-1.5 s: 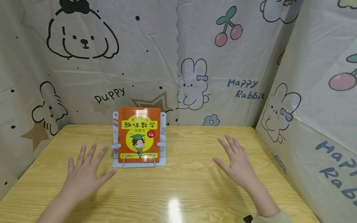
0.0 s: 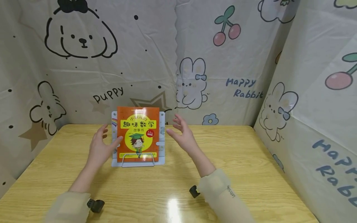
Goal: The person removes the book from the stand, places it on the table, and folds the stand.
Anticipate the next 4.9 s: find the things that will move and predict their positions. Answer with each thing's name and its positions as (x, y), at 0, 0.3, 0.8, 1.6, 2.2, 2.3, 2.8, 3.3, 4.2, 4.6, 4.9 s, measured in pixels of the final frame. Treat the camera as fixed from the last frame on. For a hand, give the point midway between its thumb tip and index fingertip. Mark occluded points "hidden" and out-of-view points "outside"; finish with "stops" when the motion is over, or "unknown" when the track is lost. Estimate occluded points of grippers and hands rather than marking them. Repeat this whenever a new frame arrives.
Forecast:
orange children's math book: (138, 134) (138, 134) (138, 134) (138, 133) (138, 133) (138, 133) (138, 133) (137, 131) (137, 129) (137, 126) (137, 124)
left hand: (115, 129) (117, 128) (120, 127) (123, 127) (123, 128) (123, 128) (122, 128) (122, 126) (121, 124) (121, 121) (120, 118)
right hand: (171, 121) (166, 122) (159, 125) (157, 124) (156, 124) (156, 125) (158, 126) (158, 124) (158, 122) (157, 118) (158, 116)

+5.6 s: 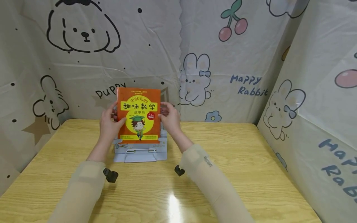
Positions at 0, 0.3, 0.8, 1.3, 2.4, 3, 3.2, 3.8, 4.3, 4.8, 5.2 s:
orange children's math book: (139, 115) (138, 114) (138, 109) (139, 104) (148, 98) (159, 100) (163, 104) (177, 113) (189, 123) (200, 133) (206, 137)
left hand: (123, 109) (122, 107) (121, 102) (122, 97) (126, 90) (135, 94) (139, 97) (152, 106) (164, 115) (177, 124) (183, 128)
right hand: (160, 109) (160, 107) (160, 103) (161, 98) (173, 91) (185, 92) (190, 94) (204, 101) (216, 111) (226, 120) (230, 124)

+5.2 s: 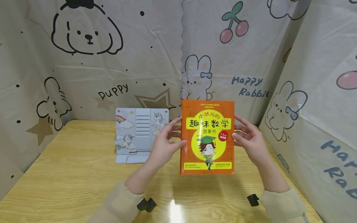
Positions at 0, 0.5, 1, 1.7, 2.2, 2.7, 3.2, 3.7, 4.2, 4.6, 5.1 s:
orange children's math book: (208, 138) (210, 143) (208, 146) (206, 147) (207, 149) (207, 149) (207, 150) stops
left hand: (184, 129) (188, 134) (188, 136) (188, 139) (189, 141) (189, 141) (189, 143) (190, 144) stops
right hand: (232, 124) (230, 130) (226, 133) (223, 135) (223, 138) (222, 139) (221, 140) (221, 142) stops

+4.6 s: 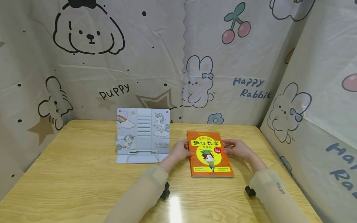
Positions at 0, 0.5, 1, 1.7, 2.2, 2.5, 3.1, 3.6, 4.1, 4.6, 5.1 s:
left hand: (191, 145) (190, 147) (191, 146) (183, 140) (170, 135) (159, 131) (135, 127) (120, 130) stops
right hand: (221, 145) (221, 145) (222, 141) (215, 132) (207, 129) (203, 128) (188, 130) (181, 131) (175, 133) (170, 134) (168, 136)

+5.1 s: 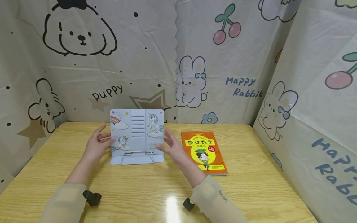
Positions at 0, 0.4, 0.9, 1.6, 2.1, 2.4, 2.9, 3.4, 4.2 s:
left hand: (111, 130) (112, 130) (115, 130) (115, 130) (115, 130) (116, 131) (117, 133) (118, 134) (121, 138)

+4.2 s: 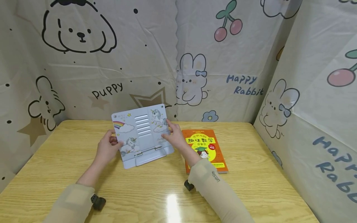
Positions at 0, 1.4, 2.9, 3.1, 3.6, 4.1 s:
left hand: (122, 136) (128, 142) (122, 121) stops
right hand: (164, 126) (165, 124) (157, 131) stops

